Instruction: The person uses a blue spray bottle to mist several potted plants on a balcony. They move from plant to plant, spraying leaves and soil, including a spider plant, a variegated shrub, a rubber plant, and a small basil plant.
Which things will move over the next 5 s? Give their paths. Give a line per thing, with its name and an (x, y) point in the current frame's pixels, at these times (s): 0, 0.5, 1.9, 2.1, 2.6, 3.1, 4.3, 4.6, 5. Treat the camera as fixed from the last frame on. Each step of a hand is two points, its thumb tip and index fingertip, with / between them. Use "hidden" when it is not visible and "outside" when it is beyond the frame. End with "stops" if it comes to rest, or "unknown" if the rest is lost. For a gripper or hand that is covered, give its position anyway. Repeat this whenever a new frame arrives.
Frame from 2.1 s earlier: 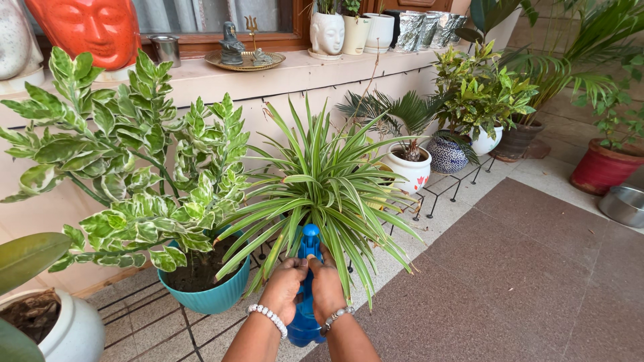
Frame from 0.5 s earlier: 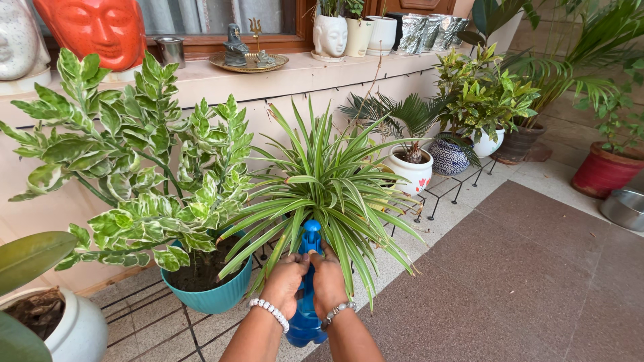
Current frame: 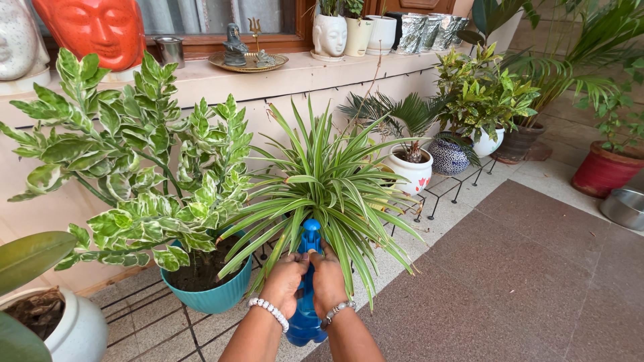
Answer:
blue spray bottle: (307, 287) (307, 286) (308, 286) (308, 286) (309, 287) (308, 288) (272, 356) outside outside
left hand: (310, 258)/(312, 257) (310, 257)/(312, 258) (312, 256)/(313, 259) (311, 255)/(312, 259) (311, 257)/(313, 260) (311, 257)/(313, 260) (268, 338)/(270, 344) (260, 357)/outside (247, 311)/(251, 317)
right hand: (311, 251)/(317, 238) (311, 251)/(318, 239) (313, 251)/(319, 239) (312, 251)/(320, 238) (312, 253)/(319, 239) (313, 253)/(318, 239) (280, 338)/(277, 316) (269, 349)/(266, 329) (251, 312)/(251, 314)

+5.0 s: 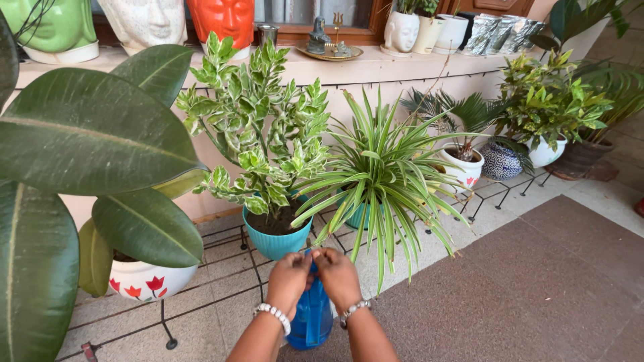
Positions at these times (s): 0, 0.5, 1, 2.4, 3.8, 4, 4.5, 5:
blue spray bottle: (311, 307) (317, 300) (319, 303) (315, 291) (313, 278) (317, 263) (311, 156) (281, 59)
left hand: (312, 252)/(312, 259) (313, 235)/(312, 246) (310, 243)/(308, 252) (311, 239)/(310, 253) (311, 257)/(313, 277) (317, 225)/(321, 247) (327, 84)/(331, 114) (310, 48)/outside
right hand: (315, 253)/(313, 257) (320, 238)/(315, 241) (318, 249)/(313, 250) (318, 243)/(313, 246) (324, 259)/(320, 257) (340, 221)/(326, 224) (362, 52)/(344, 73) outside

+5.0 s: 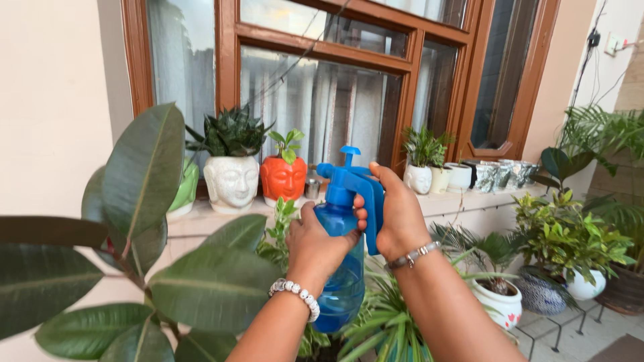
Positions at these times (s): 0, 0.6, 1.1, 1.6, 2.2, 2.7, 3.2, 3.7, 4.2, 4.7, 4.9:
blue spray bottle: (339, 246) (331, 213) (323, 214) (317, 216) (277, 211) (265, 222) (235, 218) stops
left hand: (359, 236)/(308, 203) (347, 234)/(303, 210) (339, 230)/(301, 210) (332, 230)/(293, 213) (292, 222)/(264, 211) (277, 236)/(250, 221) (249, 227)/(215, 217) (240, 218)/(215, 213) (248, 220)/(217, 208) (244, 213)/(223, 204) (243, 213)/(221, 205)
right hand: (375, 164)/(364, 184) (358, 136)/(350, 154) (348, 140)/(341, 157) (337, 145)/(332, 160) (288, 142)/(282, 156) (281, 153)/(276, 167) (245, 144)/(240, 159) (242, 145)/(237, 157) (246, 150)/(242, 161) stops

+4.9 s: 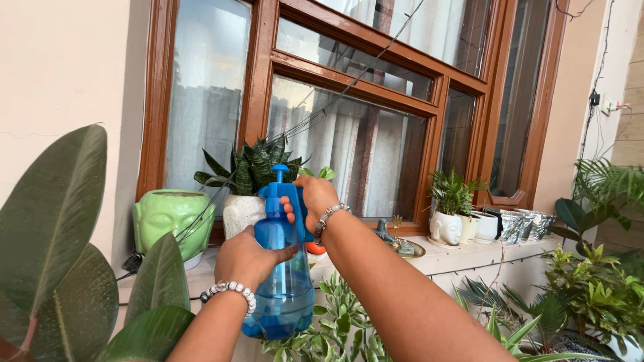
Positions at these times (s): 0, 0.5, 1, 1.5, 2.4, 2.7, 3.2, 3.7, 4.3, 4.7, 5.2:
left hand: (297, 253)/(266, 241) (295, 253)/(260, 241) (293, 253)/(260, 241) (290, 254)/(256, 247) stops

